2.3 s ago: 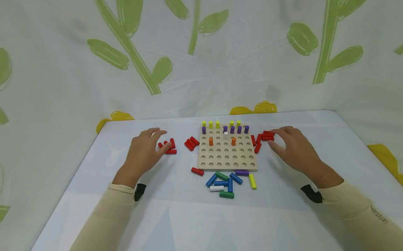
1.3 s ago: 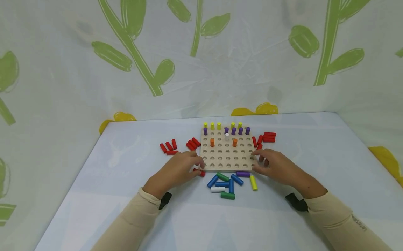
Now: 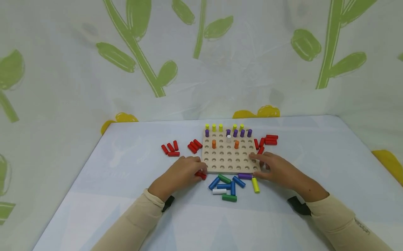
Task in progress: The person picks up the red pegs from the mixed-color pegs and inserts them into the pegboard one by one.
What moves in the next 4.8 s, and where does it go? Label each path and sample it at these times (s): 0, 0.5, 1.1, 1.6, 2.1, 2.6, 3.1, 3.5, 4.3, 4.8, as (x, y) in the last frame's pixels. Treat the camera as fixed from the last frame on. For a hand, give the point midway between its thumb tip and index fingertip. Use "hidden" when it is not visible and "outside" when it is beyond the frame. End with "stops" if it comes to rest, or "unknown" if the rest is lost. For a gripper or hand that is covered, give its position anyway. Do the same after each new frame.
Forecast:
red wooden peg: (201, 175) (201, 175) (200, 173) (202, 167) (206, 156) stops
left hand: (204, 179) (204, 179) (203, 178) (206, 170) (208, 159) stops

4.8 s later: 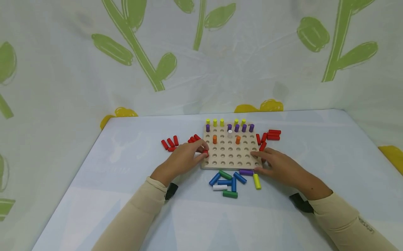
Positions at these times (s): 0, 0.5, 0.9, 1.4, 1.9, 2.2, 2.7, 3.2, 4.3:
left hand: (207, 155) (207, 156) (207, 155) (202, 149) (190, 143) (190, 145) (191, 148) (192, 150) (190, 153)

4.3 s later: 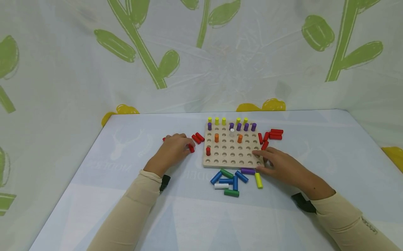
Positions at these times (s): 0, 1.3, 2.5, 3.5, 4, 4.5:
red wooden peg: (191, 148) (196, 148) (202, 151) (207, 157) stops
left hand: (192, 151) (197, 152) (202, 157) (206, 162) stops

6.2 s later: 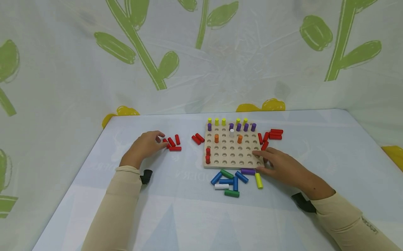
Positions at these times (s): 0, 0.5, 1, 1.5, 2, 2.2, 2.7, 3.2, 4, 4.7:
red wooden peg: (166, 142) (166, 142) (166, 142) (166, 142) (165, 141) (165, 141) (168, 137) (181, 136) (210, 140) (215, 148)
left hand: (164, 141) (165, 143) (165, 143) (165, 143) (164, 142) (164, 141) (167, 138) (181, 136) (209, 140) (215, 149)

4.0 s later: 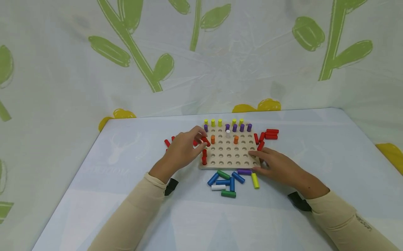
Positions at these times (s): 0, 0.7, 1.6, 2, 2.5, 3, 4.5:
red wooden peg: (206, 142) (211, 149) (211, 152) stops
left hand: (206, 141) (212, 150) (213, 154) (213, 155) (213, 155) (213, 155) (180, 133)

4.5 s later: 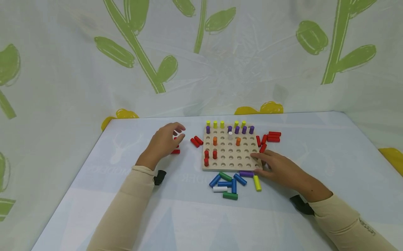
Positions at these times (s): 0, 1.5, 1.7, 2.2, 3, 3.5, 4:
left hand: (183, 134) (174, 142) (174, 142) stops

